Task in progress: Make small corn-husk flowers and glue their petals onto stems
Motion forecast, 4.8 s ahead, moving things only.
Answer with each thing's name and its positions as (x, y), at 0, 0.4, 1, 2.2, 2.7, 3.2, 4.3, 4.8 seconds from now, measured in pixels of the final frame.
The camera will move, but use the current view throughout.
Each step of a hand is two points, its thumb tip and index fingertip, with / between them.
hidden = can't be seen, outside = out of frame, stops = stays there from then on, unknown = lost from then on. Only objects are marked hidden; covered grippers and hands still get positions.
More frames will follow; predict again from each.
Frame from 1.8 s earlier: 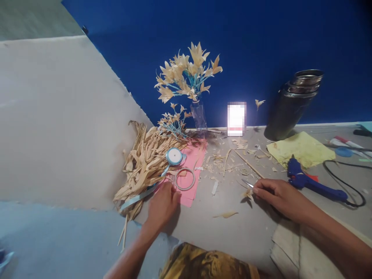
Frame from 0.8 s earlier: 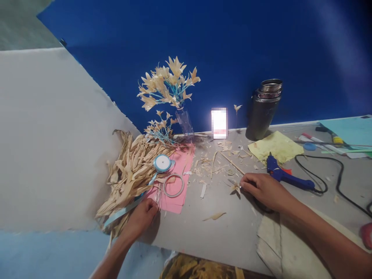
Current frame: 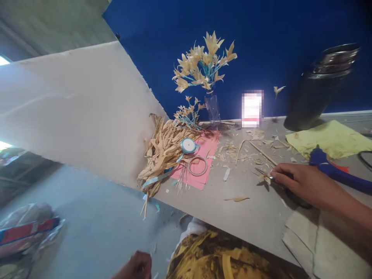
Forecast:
large red-handled scissors: outside outside outside hidden outside hidden (262, 171) (319, 181)
thin wire stem: hidden hidden (245, 180) hidden hidden hidden (231, 159) (226, 157)
right hand: (270, 174)/(273, 181) (268, 172)/(270, 181) (270, 146)/(267, 159) outside outside unknown

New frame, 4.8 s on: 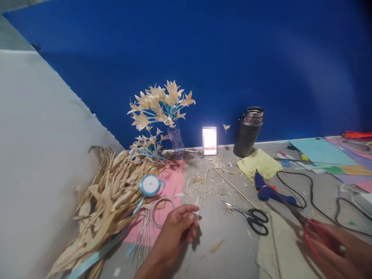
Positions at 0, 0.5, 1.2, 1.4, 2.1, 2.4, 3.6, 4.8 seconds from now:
small corn-husk flower: (228, 211) (228, 211) (229, 210) (231, 211) (226, 196) (214, 187) (220, 195) (218, 192)
large red-handled scissors: (275, 215) (327, 219) stops
thin wire stem: (197, 201) (206, 191) hidden hidden hidden hidden hidden hidden
thin wire stem: hidden hidden (242, 221) (242, 222) (247, 232) (248, 233) hidden hidden
left hand: (197, 213)/(197, 210) (221, 208)/(216, 207) (222, 202)/(226, 207) (226, 205)/(228, 209) (227, 199)/(221, 195) (219, 191)/(215, 192) (219, 193)/(217, 193) (223, 197)/(221, 197)

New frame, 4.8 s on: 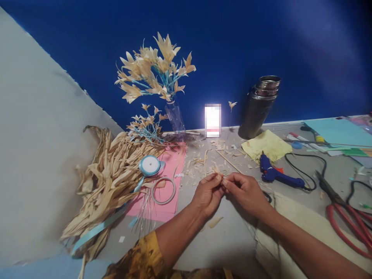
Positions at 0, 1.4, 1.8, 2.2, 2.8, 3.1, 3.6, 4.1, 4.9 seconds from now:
small corn-husk flower: (219, 173) (215, 173) (210, 173) (206, 168) (216, 144) (231, 98) (235, 97) (235, 99) (236, 104)
thin wire stem: hidden hidden (215, 181) (215, 179) (227, 131) (231, 115) (233, 112) (233, 113) (236, 122)
left hand: (223, 177)/(221, 177) (222, 180)/(211, 181) (220, 179)/(210, 182) (221, 176)/(222, 176) (220, 164)/(225, 164) (232, 127)/(237, 126) (233, 123)/(237, 123) (224, 125)/(231, 125) (216, 158)/(216, 160)
right hand: (224, 181)/(226, 190) (222, 190)/(222, 192) (220, 188)/(221, 194) (222, 183)/(220, 186) (225, 181)/(219, 182) (235, 169)/(230, 162) (234, 173)/(230, 173) (236, 171)/(233, 174) (243, 162)/(242, 170)

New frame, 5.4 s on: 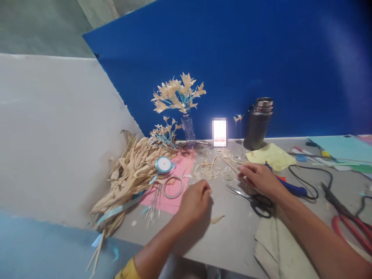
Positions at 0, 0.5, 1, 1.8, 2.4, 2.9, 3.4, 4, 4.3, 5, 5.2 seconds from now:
thin wire stem: hidden hidden (243, 194) (237, 200) (237, 201) (233, 199) (230, 202) (232, 202) (232, 201) stops
long narrow corn-husk strip: (213, 164) (213, 164) (213, 164) (208, 156) (205, 161) stops
small corn-husk piece: hidden hidden hidden hidden (216, 172) (223, 174) (219, 174) (220, 174) (222, 178) (229, 171) (219, 180)
left hand: (207, 190)/(209, 195) (220, 205)/(221, 209) (217, 205)/(216, 215) (202, 169)/(202, 172) (212, 174)/(216, 174) (220, 173)/(225, 174) (218, 174)/(217, 173) (221, 175)/(218, 175) (226, 179)/(225, 178) (218, 170)/(221, 186) (219, 172)/(214, 189)
right hand: (237, 168)/(238, 176) (244, 160)/(244, 162) (244, 163)/(245, 166) (238, 174)/(237, 177) (232, 175)/(232, 176) (223, 171)/(227, 176) (225, 168)/(229, 175) (223, 170)/(228, 176) (221, 173)/(225, 178) (224, 169)/(231, 180) (220, 182)/(223, 187)

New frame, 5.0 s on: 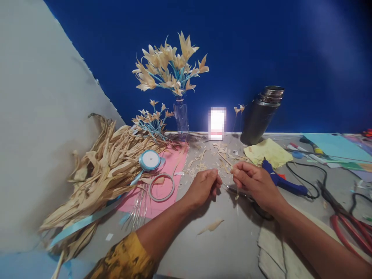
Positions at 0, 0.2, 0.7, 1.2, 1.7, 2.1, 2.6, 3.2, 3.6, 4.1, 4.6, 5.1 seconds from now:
thin wire stem: (238, 205) (238, 204) (238, 203) (239, 206) (239, 204) (239, 207) (239, 206) (239, 208) (238, 208) (239, 210) (240, 212) (241, 215)
small corn-husk piece: (234, 171) (221, 182) (225, 178) (226, 180) (224, 176) (222, 181) (224, 180) (222, 182) (221, 185) (223, 183) stops
left hand: (221, 169)/(222, 187) (223, 172)/(214, 192) (218, 175)/(218, 182) (225, 183)/(226, 186) (219, 180)/(222, 183) (223, 179)/(221, 179) (227, 183)/(224, 181) (226, 182)/(221, 185) (226, 184)/(217, 181) (226, 186)/(226, 184) (221, 183)/(223, 185) (223, 179)/(222, 184)
right hand: (229, 169)/(235, 181) (222, 183)/(225, 188) (228, 178)/(229, 182) (222, 178)/(225, 184) (224, 175)/(223, 179) (223, 180)/(224, 184) (226, 180)/(225, 181) (225, 182)/(225, 186) (223, 183)/(224, 187) (225, 181)/(226, 187) (223, 183)/(225, 187) (223, 173)/(227, 192)

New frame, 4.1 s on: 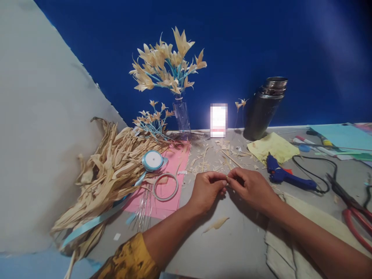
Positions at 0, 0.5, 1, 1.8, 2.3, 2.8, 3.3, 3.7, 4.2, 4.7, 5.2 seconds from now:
small corn-husk piece: (227, 181) (226, 181) (228, 180) (217, 171) (223, 169) (228, 178) (225, 173) (224, 176) (227, 179) (227, 176) (227, 180)
left hand: (230, 183)/(230, 181) (224, 180)/(227, 182) (226, 176)/(225, 181) (217, 169)/(215, 172) (220, 169)/(226, 168) (225, 178)/(230, 181) (227, 175)/(224, 169) (227, 179)/(221, 171) (229, 182)/(223, 177) (227, 171)/(226, 178) (228, 182)/(225, 183)
right hand: (229, 179)/(229, 184) (226, 180)/(229, 184) (226, 170)/(230, 189) (226, 177)/(230, 181) (231, 176)/(230, 182) (232, 176)/(234, 183) (238, 170)/(231, 171) (228, 180)/(223, 174) (231, 176)/(228, 181) (231, 175)/(228, 179) (232, 176)/(231, 181)

